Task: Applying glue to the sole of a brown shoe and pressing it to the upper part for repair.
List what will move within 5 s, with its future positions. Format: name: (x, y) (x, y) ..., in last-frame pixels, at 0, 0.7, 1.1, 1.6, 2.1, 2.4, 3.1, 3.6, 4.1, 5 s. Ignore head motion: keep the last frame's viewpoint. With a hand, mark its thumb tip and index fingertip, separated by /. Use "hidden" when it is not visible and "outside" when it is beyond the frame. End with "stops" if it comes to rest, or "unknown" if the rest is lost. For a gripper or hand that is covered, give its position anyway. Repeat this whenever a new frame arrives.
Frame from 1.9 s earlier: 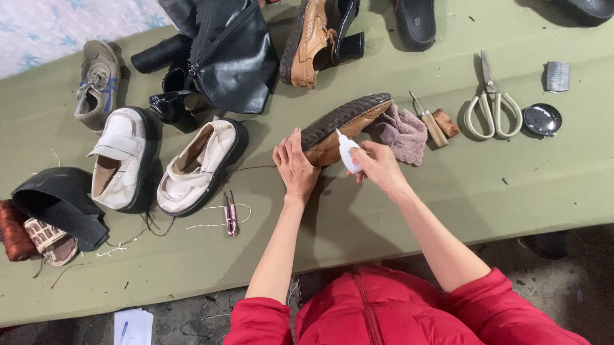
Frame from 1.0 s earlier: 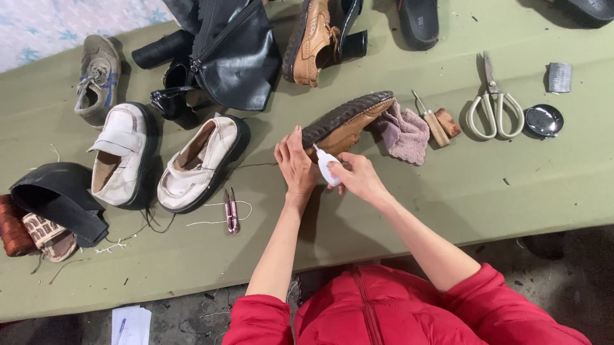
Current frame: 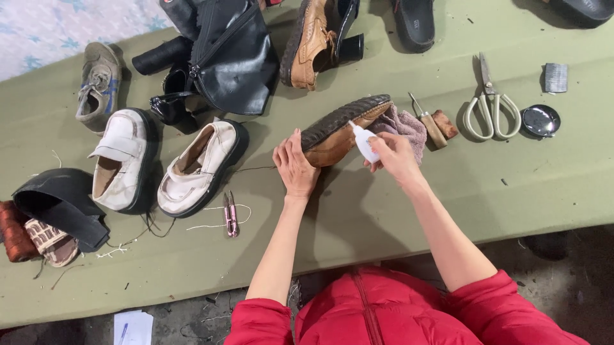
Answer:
brown leather shoe with dark sole: (342, 130) (341, 130) (341, 131) (339, 131) (337, 128) (334, 125) (333, 116) (337, 134) (340, 134) (329, 112)
small white glue bottle: (366, 143) (389, 130) (397, 126) (399, 124) (406, 120) stops
left hand: (306, 155)/(296, 131) (305, 151)/(296, 131) (302, 153)/(295, 130) (305, 151)/(293, 129) (303, 157)/(293, 127) (301, 161)/(291, 126) (313, 126)/(294, 135) (288, 128)/(273, 131) (337, 174)/(317, 152) (321, 142)/(297, 110)
right hand: (369, 140)/(366, 149) (393, 126)/(391, 138) (402, 119)/(395, 128) (404, 117)/(401, 126) (412, 115)/(405, 123) (412, 120)/(402, 126) (410, 120)/(404, 128) (410, 121)/(402, 126) stops

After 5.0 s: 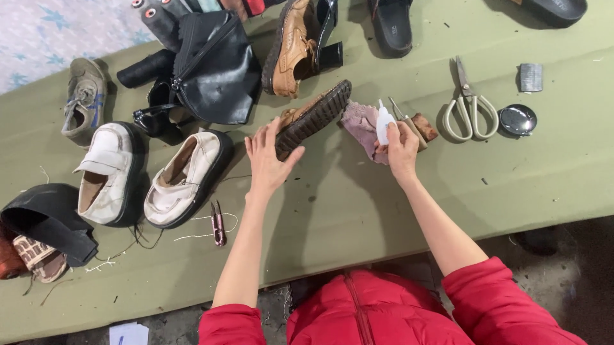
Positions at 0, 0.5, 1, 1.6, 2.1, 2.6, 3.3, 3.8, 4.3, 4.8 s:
small white glue bottle: (385, 125) (375, 113) (379, 109) (378, 107) (378, 106) (375, 108) (373, 113) (372, 117) stops
left hand: (304, 149)/(279, 118) (301, 148)/(285, 125) (303, 151)/(290, 130) stops
right hand: (391, 124)/(383, 127) (378, 110)/(373, 107) (379, 102)/(377, 97) (378, 102)/(375, 96) (377, 102)/(374, 95) (376, 105)/(372, 97) (372, 110)/(371, 102) (367, 115)/(366, 107) stops

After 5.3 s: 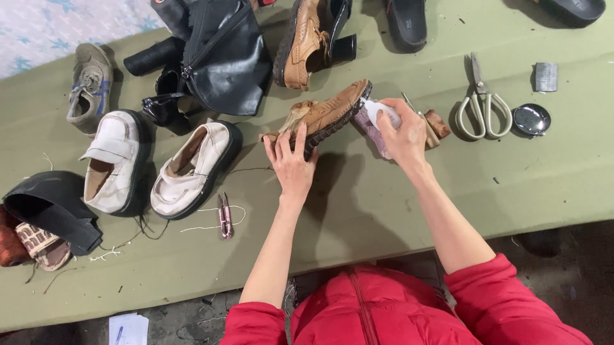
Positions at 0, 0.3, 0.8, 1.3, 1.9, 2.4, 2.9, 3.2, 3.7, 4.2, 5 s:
small white glue bottle: (382, 116) (377, 119) (374, 122) (388, 112) (389, 109) (380, 116) (373, 126) (369, 131) (354, 142) (351, 143) (335, 156)
right hand: (380, 114)/(379, 105) (374, 121)/(373, 113) (376, 122)/(374, 114) (389, 106)/(384, 99) (390, 103)/(385, 97) (384, 113)/(379, 107) (375, 122)/(373, 113) (371, 127)/(370, 118) (356, 139)/(356, 128) (352, 141)/(353, 131) (335, 154)/(334, 145)

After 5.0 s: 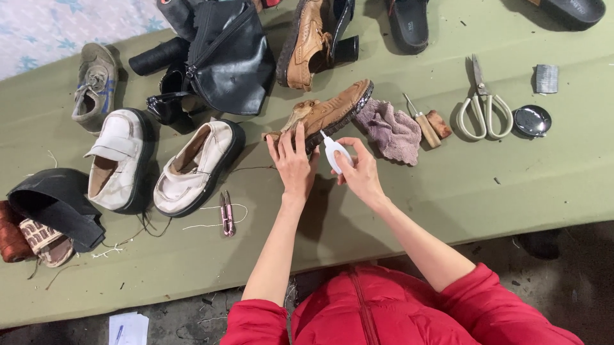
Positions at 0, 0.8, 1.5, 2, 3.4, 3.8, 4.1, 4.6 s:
small white glue bottle: (337, 155) (349, 147) (340, 150) (321, 164) (320, 159) (324, 153) stops
left hand: (314, 147)/(301, 124) (313, 145)/(300, 125) (306, 152)/(284, 127) (306, 160)/(292, 139) (306, 155)/(288, 136) stops
right hand: (337, 153)/(336, 144) (351, 145)/(349, 136) (341, 147)/(339, 138) (321, 161)/(318, 153) (320, 158)/(317, 149) (324, 152)/(321, 143) stops

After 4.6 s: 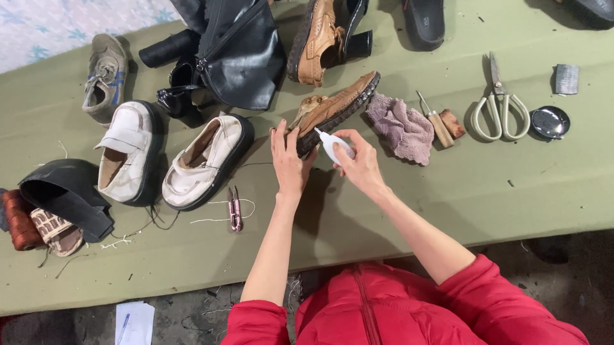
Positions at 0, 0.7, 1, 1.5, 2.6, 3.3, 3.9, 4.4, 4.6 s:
brown leather shoe with dark sole: (332, 109) (333, 110) (333, 111) (333, 112) (331, 111) (333, 116) (344, 126) (343, 124) (326, 109)
small white glue bottle: (335, 148) (343, 144) (351, 139) (364, 132) (375, 125) (395, 111) (420, 113) (416, 103) (449, 71)
left hand: (314, 148)/(297, 130) (316, 148)/(297, 129) (315, 148)/(296, 129) (314, 150)/(296, 128) (315, 146)/(296, 129) (319, 153)/(299, 132) (334, 154)/(317, 155) (340, 136)/(329, 148) (321, 122)/(317, 136)
right hand: (336, 147)/(332, 137) (344, 142)/(340, 134) (352, 137)/(349, 130) (365, 130)/(360, 122) (381, 118)/(373, 112) (389, 113)/(397, 109) (421, 111)/(419, 113) (409, 105)/(415, 102) (439, 78)/(451, 68)

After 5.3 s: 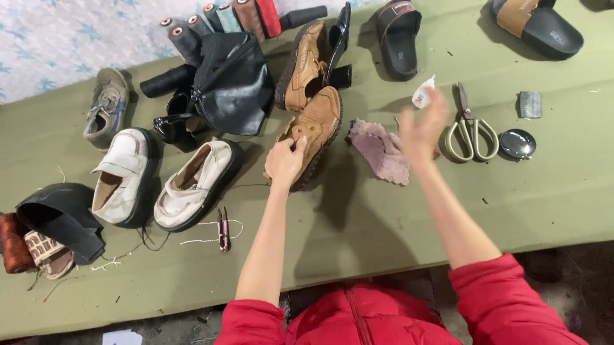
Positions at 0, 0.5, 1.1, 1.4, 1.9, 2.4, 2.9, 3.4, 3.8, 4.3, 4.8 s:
left hand: (303, 139)/(300, 153) (324, 151)/(309, 153) (332, 151)/(314, 158) stops
right hand: (410, 110)/(426, 89) (331, 164)/(332, 142) (327, 171)/(333, 143) (326, 172)/(333, 143) (327, 173)/(334, 143) (329, 167)/(337, 140) (329, 168)/(338, 142) (330, 168)/(338, 142) (331, 168)/(338, 142) (337, 160)/(343, 137) (333, 142)/(342, 119)

